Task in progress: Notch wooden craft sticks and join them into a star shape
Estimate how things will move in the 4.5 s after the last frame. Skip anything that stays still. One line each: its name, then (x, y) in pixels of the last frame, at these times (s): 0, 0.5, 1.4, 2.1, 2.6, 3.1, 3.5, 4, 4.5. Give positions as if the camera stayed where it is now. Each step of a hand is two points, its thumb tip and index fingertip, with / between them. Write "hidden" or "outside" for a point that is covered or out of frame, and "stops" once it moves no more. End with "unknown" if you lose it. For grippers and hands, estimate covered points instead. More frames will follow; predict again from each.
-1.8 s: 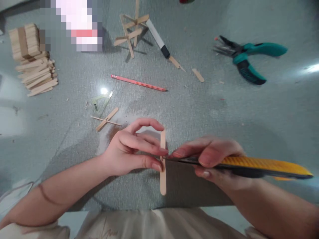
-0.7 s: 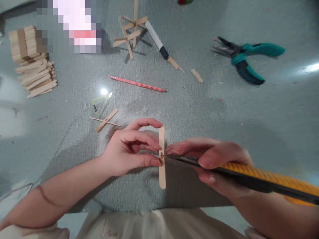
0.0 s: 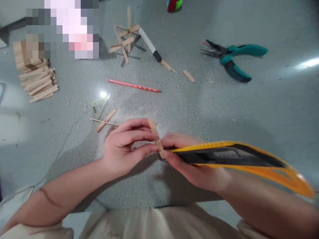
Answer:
yellow utility knife: (234, 156) (226, 161) (232, 149) (205, 154) (204, 152) (213, 137) (241, 137) (236, 152) (231, 156)
single notched craft stick: (157, 139) (158, 139) (163, 138) (156, 144) (160, 149) (161, 146) (164, 136) (159, 143) (155, 145)
left hand: (159, 149)/(160, 139) (153, 146)/(160, 145) (145, 133)/(150, 133) (155, 144)/(157, 148) (152, 146)/(156, 151) (148, 140)/(153, 143) (154, 146)/(143, 152) (168, 151)/(158, 150) (163, 144)/(153, 149)
right hand: (161, 153)/(162, 160) (164, 151)/(164, 160) (167, 149)/(171, 159) (166, 154)/(168, 161) (167, 154)/(167, 160) (170, 150)/(170, 159) (175, 146)/(175, 156) (169, 152)/(171, 162) (168, 151)/(170, 161)

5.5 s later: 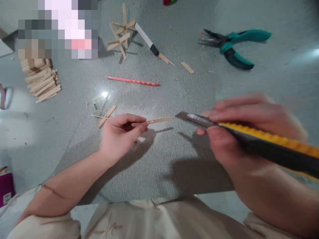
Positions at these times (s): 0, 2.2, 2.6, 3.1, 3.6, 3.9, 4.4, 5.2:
yellow utility knife: hidden hidden (221, 170) (224, 168) (196, 136) (175, 124) (170, 134) (170, 134)
single notched craft stick: (152, 121) (153, 127) (154, 127) (152, 126) (148, 123) (148, 133) (148, 143) (154, 105)
cross of two joined craft sticks: (107, 117) (107, 117) (107, 117) (107, 117) (107, 117) (107, 117) (107, 117) (119, 126)
left hand: (150, 126)/(146, 124) (150, 132)/(149, 133) (151, 133)/(150, 133) (148, 131)/(148, 130) (138, 122)/(148, 123) (140, 129)/(144, 134) (143, 144)/(143, 143) (104, 137)/(110, 136)

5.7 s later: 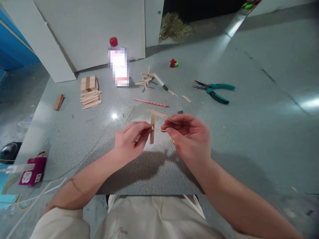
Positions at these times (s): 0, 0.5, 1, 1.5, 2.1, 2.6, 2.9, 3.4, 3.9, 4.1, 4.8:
single notched craft stick: (165, 117) (167, 120) (169, 121) (172, 131) (164, 139) (163, 140) (159, 139) (157, 141) (158, 141) (158, 140) (157, 139)
cross of two joined craft sticks: (153, 129) (153, 129) (154, 130) (150, 126) (150, 129) (152, 129) (153, 129) (153, 130) (153, 130) (153, 131) (157, 135)
left hand: (146, 131)/(151, 129) (153, 134)/(152, 133) (154, 135)/(153, 134) (149, 132)/(145, 130) (150, 132)/(145, 131) (151, 133)/(150, 135) (157, 145)/(156, 136) (159, 147)/(155, 139) (158, 148)/(157, 140) (158, 145)/(157, 140) (158, 144)/(156, 132)
right hand: (166, 130)/(173, 122) (167, 133)/(176, 126) (170, 133)/(179, 126) (180, 131)/(180, 128) (169, 137)/(169, 136) (164, 140)/(162, 139) (163, 140)/(162, 140) (162, 142)/(161, 143) (164, 142)/(162, 142) (163, 141)/(164, 142) (161, 140)/(163, 141)

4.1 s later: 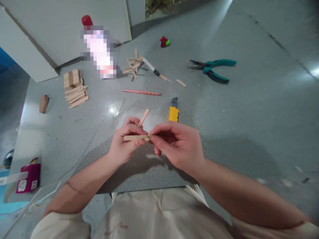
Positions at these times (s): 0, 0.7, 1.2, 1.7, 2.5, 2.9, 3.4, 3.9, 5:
single notched craft stick: (145, 137) (144, 136) (145, 137) (145, 149) (151, 143) (151, 146) (150, 147) (149, 150) (148, 138)
cross of two joined craft sticks: (141, 126) (145, 131) (148, 133) (147, 144) (149, 140) (149, 142) (150, 143) (151, 145) (152, 136)
left hand: (145, 142)/(145, 136) (145, 142)/(142, 128) (139, 143)/(144, 116) (148, 152)/(158, 132) (152, 149)/(157, 137) (149, 151)/(141, 117) (150, 150)/(145, 119) (151, 152)/(153, 132) (155, 149)/(154, 128)
right hand: (150, 138)/(151, 138) (148, 136)/(151, 137) (150, 136)/(152, 137) (150, 145)/(152, 148) (153, 138)/(155, 136) (155, 143)/(155, 143) (155, 144)/(156, 145) (154, 146)/(155, 149) (156, 139)/(152, 140)

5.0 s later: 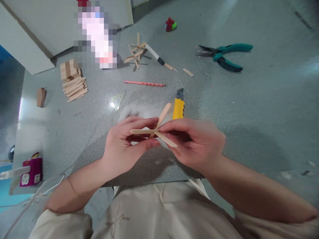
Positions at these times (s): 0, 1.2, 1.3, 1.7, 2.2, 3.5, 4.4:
single notched craft stick: (152, 132) (155, 139) (155, 140) (155, 143) (159, 155) (165, 156) (163, 153)
cross of two joined craft sticks: (157, 129) (159, 139) (159, 140) (157, 144) (162, 151) (166, 151) (164, 148)
left hand: (160, 144)/(159, 121) (158, 145)/(165, 132) (158, 144)/(163, 132) (159, 147)/(164, 138) (165, 162)/(154, 162) (161, 162)/(160, 164) unknown
right hand: (161, 133)/(157, 134) (164, 144)/(159, 148) (164, 144)/(158, 146) (162, 142)/(158, 147) (168, 151)/(162, 149) unknown

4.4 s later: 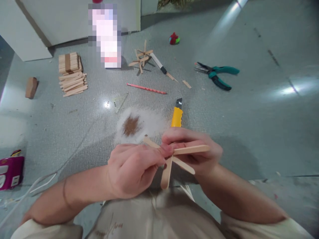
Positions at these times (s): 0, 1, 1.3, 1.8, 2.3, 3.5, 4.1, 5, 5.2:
single notched craft stick: (169, 158) (161, 142) (158, 136) (157, 131) (158, 137) (160, 151) (163, 146) (169, 147) (212, 139)
cross of two joined craft sticks: (171, 154) (163, 138) (161, 134) (161, 129) (159, 134) (157, 147) (159, 143) (164, 142) (146, 127)
right hand: (165, 155)/(165, 156) (164, 137)/(163, 141) (162, 136)/(162, 138) (164, 133)/(162, 134) (163, 133)/(163, 136) (161, 146)/(156, 146) (162, 141)/(161, 141) (167, 141)/(165, 144) (198, 130)/(200, 137)

